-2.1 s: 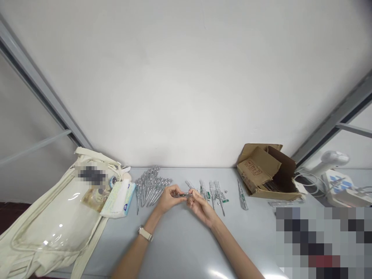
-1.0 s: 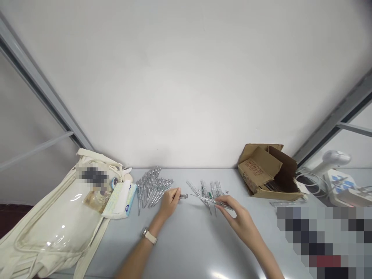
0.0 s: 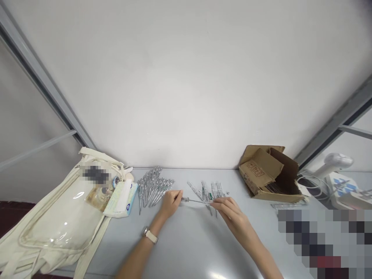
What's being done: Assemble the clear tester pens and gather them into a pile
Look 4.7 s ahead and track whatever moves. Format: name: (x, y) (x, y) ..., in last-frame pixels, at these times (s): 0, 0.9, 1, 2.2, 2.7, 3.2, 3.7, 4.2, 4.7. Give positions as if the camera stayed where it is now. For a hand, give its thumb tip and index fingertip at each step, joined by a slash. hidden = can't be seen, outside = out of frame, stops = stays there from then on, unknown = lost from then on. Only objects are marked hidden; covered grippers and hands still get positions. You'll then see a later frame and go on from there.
clear tester pen: (179, 199) (180, 200) (179, 199) (171, 196) stops
clear tester screwdriver: (210, 203) (212, 208) (213, 208) (243, 200) stops
clear tester pen: (197, 193) (197, 193) (197, 193) (197, 193) (202, 199) (192, 195) (182, 192) (182, 196) (186, 201)
left hand: (182, 191)/(178, 203) (183, 191)/(175, 204) (181, 189)/(176, 203) (183, 191)/(187, 185) (187, 195)/(194, 190) (186, 191)/(187, 190) (189, 192)/(191, 190) (189, 193)/(191, 193) (190, 196)/(195, 195)

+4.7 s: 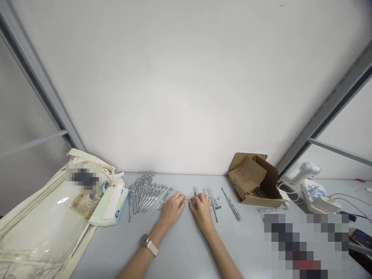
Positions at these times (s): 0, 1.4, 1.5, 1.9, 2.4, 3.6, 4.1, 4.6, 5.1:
small green circuit board: hidden (202, 202) (202, 202) hidden hidden hidden hidden hidden (188, 193)
left hand: (183, 202)/(187, 201) (187, 206)/(190, 205) (187, 205)/(189, 205) (184, 203)/(186, 203) (184, 204)/(187, 203) (187, 206)/(189, 206) (188, 208)/(191, 209) (185, 202)/(187, 205) (183, 198)/(186, 194)
right hand: (192, 201)/(191, 200) (198, 199)/(197, 200) (199, 199)/(197, 199) (200, 202)/(199, 204) (200, 208)/(199, 208) (199, 197)/(195, 200) (200, 196)/(196, 198) (198, 194)/(195, 194) (192, 194)/(190, 196)

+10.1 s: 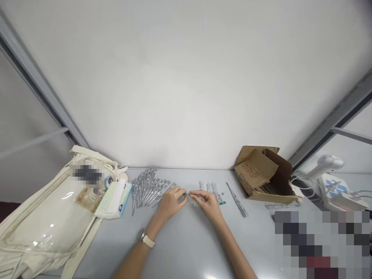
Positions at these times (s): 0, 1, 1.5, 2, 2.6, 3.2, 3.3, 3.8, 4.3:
clear tester pen: (180, 199) (181, 199) (180, 199) (173, 192) (181, 199) (182, 200) stops
left hand: (185, 196)/(186, 196) (186, 195)/(188, 195) (185, 194)/(188, 193) (178, 187)/(180, 188) (186, 194)/(188, 196) (187, 196)/(189, 198) stops
right hand: (192, 195)/(190, 193) (192, 193)/(192, 192) (193, 193)/(190, 190) (208, 186)/(203, 188) (202, 205)/(202, 203) (202, 201)/(201, 201) (199, 198)/(199, 198) (196, 192)/(197, 196) (199, 192)/(198, 194)

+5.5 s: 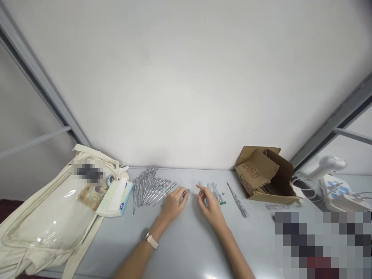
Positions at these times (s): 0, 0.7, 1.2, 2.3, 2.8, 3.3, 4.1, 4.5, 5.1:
clear tester pen: (181, 198) (182, 200) (183, 200) (185, 205) (186, 208) (185, 202) (185, 198) stops
left hand: (187, 194)/(188, 195) (188, 195)/(189, 196) (189, 196)/(189, 197) (189, 204)/(190, 205) (187, 211)/(188, 208) (189, 201)/(189, 206) (186, 193)/(183, 203) (189, 196)/(186, 200) (188, 195)/(187, 202)
right hand: (198, 197)/(193, 189) (196, 200)/(194, 203) (196, 199)/(195, 201) (196, 201)/(195, 203) (194, 210)/(188, 206) (198, 203)/(194, 202) (197, 199)/(189, 195) (199, 198)/(193, 194) (200, 196)/(196, 196)

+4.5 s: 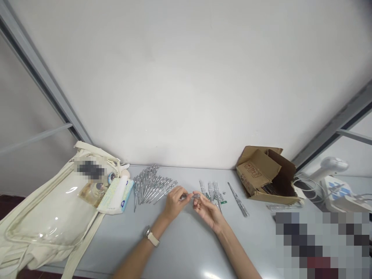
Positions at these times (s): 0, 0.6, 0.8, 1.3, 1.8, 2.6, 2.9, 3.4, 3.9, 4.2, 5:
small tester end cap: (196, 197) (198, 196) (199, 197) (198, 205) (198, 197) (196, 204) (199, 199) (198, 199) (194, 186) (192, 184) (192, 188)
left hand: (190, 194)/(187, 199) (189, 193)/(188, 200) (191, 194)/(190, 200) (192, 201)/(190, 210) (192, 201)/(187, 198) (193, 204)/(192, 210) (195, 200)/(194, 205) (195, 203)/(193, 199) (190, 189)/(193, 193) stops
right hand: (201, 197)/(194, 193) (201, 195)/(197, 195) (202, 193)/(198, 196) (202, 202)/(199, 204) (201, 195)/(196, 195) (199, 203)/(196, 209) (202, 197)/(196, 194) (202, 196)/(196, 192) (206, 194)/(200, 188) (208, 189)/(207, 186) (238, 200)/(241, 198)

